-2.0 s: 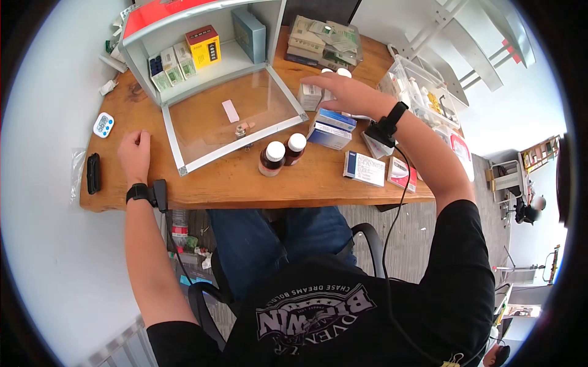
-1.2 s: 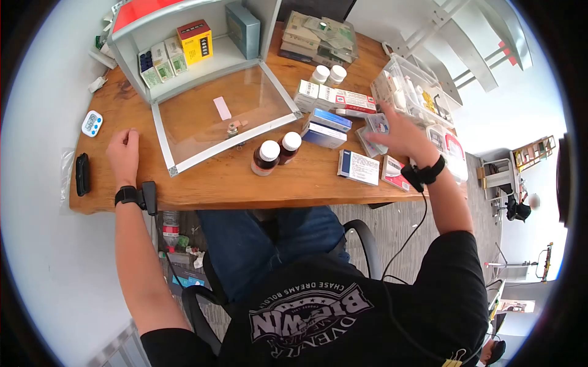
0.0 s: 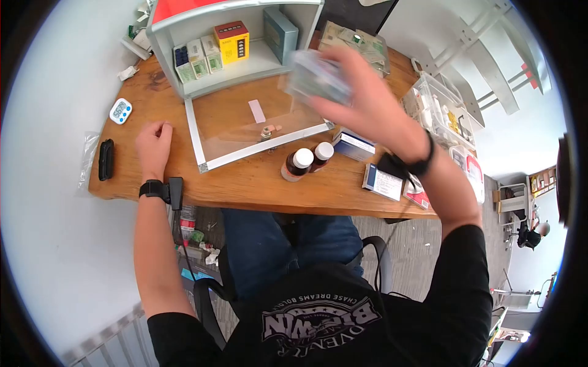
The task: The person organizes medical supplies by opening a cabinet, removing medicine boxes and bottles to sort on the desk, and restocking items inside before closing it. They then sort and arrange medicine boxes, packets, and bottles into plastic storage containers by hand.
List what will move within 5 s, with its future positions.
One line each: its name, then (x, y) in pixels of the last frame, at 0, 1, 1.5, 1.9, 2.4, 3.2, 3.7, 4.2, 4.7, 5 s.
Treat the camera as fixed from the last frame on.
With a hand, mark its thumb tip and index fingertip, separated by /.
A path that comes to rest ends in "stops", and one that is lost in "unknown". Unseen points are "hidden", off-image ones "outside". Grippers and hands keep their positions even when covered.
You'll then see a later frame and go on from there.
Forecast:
stack of small clear plastic cases: (317, 78) (257, 48) (258, 46) (260, 38) (261, 45) stops
pair of blue and white medicine boxes: (354, 145) (354, 145) (354, 145) (354, 145) (354, 145) (369, 130) (247, 25) (252, 30) (263, 30) (263, 30)
right hand: (318, 100)/(325, 55) (249, 75)/(271, 71) (236, 72)/(266, 72) (235, 69)/(250, 61) (360, 114)/(356, 105) (377, 143)/(379, 114) (254, 37)/(254, 20) (258, 37)/(247, 20) (321, 67)/(317, 51) (350, 121)/(341, 91)

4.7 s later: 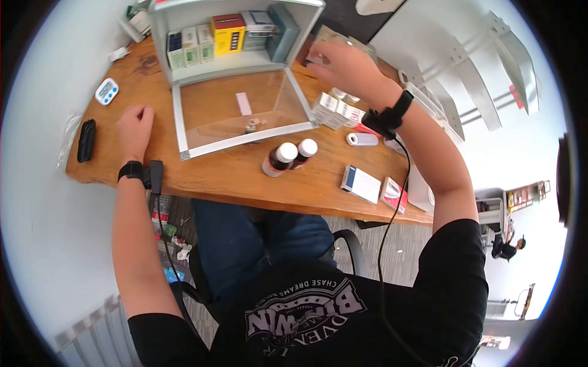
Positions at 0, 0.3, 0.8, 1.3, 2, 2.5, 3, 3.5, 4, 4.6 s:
white medicine box with navy stripe: (361, 184) (361, 184) (361, 184) (360, 172) (249, 15) (256, 19) (264, 23) stops
flat red and white medicine box: (394, 195) (394, 195) (394, 195) (394, 195) (394, 195) (394, 195) (392, 193) (334, 108) (253, 14) (263, 13)
right hand: (313, 66)/(311, 51) (335, 122)/(329, 92) (346, 135)/(340, 110) (371, 189)/(363, 159) (246, 15)/(256, 2) (275, 47)/(275, 30) (398, 211)/(396, 181) (350, 138)/(342, 100) (250, 21)/(267, 11) (293, 69)/(301, 44)

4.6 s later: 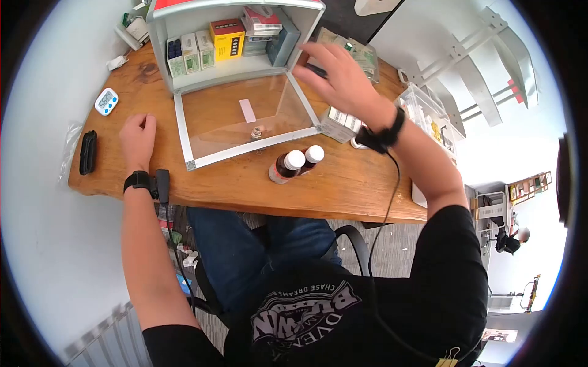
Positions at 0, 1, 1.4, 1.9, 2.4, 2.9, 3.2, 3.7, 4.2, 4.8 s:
long red and white medicine box: hidden (379, 99) (195, 30) (181, 30) (175, 33) stops
pair of white medicine boxes: (340, 125) (340, 125) (340, 125) (340, 125) (340, 125) (340, 125) (336, 123) (240, 51) (193, 34) (197, 32)
right hand: (298, 75)/(304, 49) (387, 115)/(390, 92) (211, 41)/(210, 17) (192, 33)/(188, 15) (192, 40)/(198, 20) (350, 126)/(345, 100) (343, 133)/(341, 109) (250, 53)/(242, 31) (195, 30)/(189, 15) (339, 76)/(331, 57)

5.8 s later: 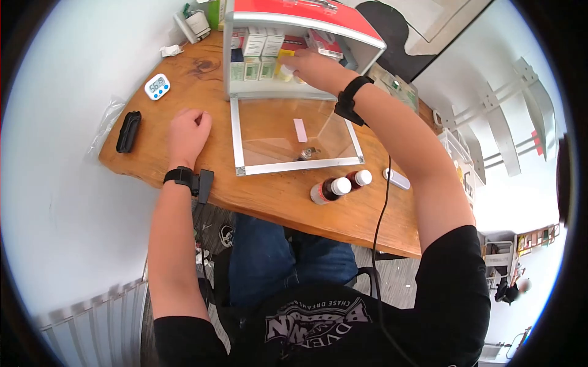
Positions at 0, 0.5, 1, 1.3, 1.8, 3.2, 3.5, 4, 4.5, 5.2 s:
pair of brown bottles with white caps: (341, 186) (341, 186) (341, 186) (334, 192) (341, 125) (313, 75) stops
white and lavender thermometer: (397, 179) (397, 179) (397, 179) (397, 179) (397, 179) (397, 179) (392, 185) (396, 195) (397, 203) (327, 48)
left hand: (205, 114)/(201, 118) (205, 113)/(203, 117) (206, 113)/(201, 117) (206, 113)/(200, 117) (205, 114)/(200, 115) (206, 113)/(201, 116) (205, 115)/(199, 116) (217, 110)/(221, 119) (397, 208)/(398, 193) (323, 56)/(328, 39)
right hand: (298, 73)/(284, 61) (302, 78)/(294, 59) (358, 185)/(341, 156) (355, 202)/(335, 181) (359, 124)/(354, 105) (387, 168)/(393, 152) (392, 198)/(399, 179) (399, 204)/(404, 192) (400, 206)/(404, 199) (407, 205)/(406, 204)

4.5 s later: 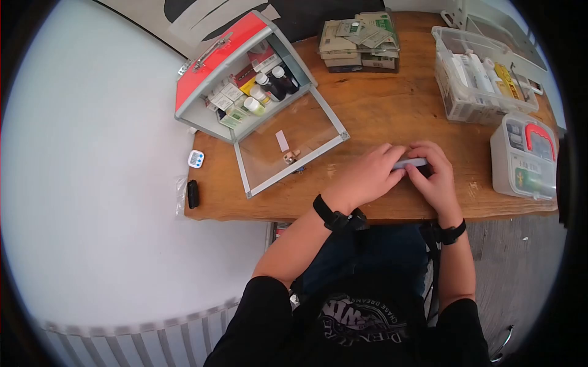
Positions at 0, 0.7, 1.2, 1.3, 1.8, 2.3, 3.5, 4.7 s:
white and lavender thermometer: (409, 163) (254, 66) hidden hidden hidden hidden hidden hidden
metal-framed glass cabinet door: (288, 140) (288, 140) (288, 140) (288, 140) (291, 134) (254, 88) (254, 88) (240, 100)
left hand: (403, 173)/(402, 152) (254, 76)/(248, 60) (268, 46)/(261, 41) (278, 65)/(269, 52) (272, 177)/(265, 136) (212, 98)/(196, 76) (227, 83)/(226, 87) (261, 136)/(261, 134)
right hand: (409, 167)/(412, 156) (416, 164)/(416, 162) (417, 160)/(418, 161) (418, 159)/(419, 160) (414, 160)/(415, 160) (413, 159)/(414, 160) (408, 161)/(410, 161) (412, 147)/(411, 149)

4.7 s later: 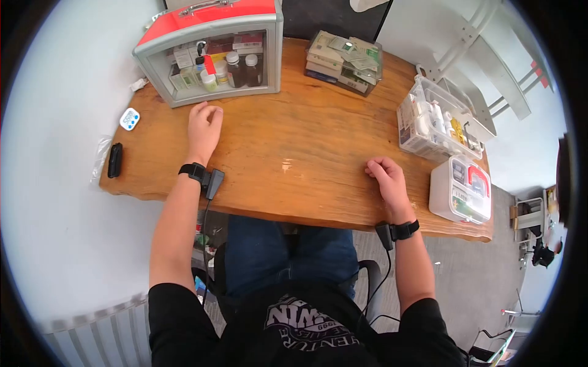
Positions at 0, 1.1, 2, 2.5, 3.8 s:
translucent gray lidded box of medicine packets: (344, 62) (346, 62) (339, 146) (330, 154) (331, 155)
translucent gray hinged lid: (345, 55) (348, 54) (341, 144) (333, 154) (333, 156)
left hand: (219, 111)/(217, 110) (216, 113)/(213, 116) (221, 123)/(220, 127) (224, 125)/(221, 129) (227, 129)/(226, 135)
right hand: (373, 161)/(369, 163) (353, 63)/(338, 73) (352, 182)/(336, 186) (339, 191)/(321, 200) (347, 196)/(319, 213)

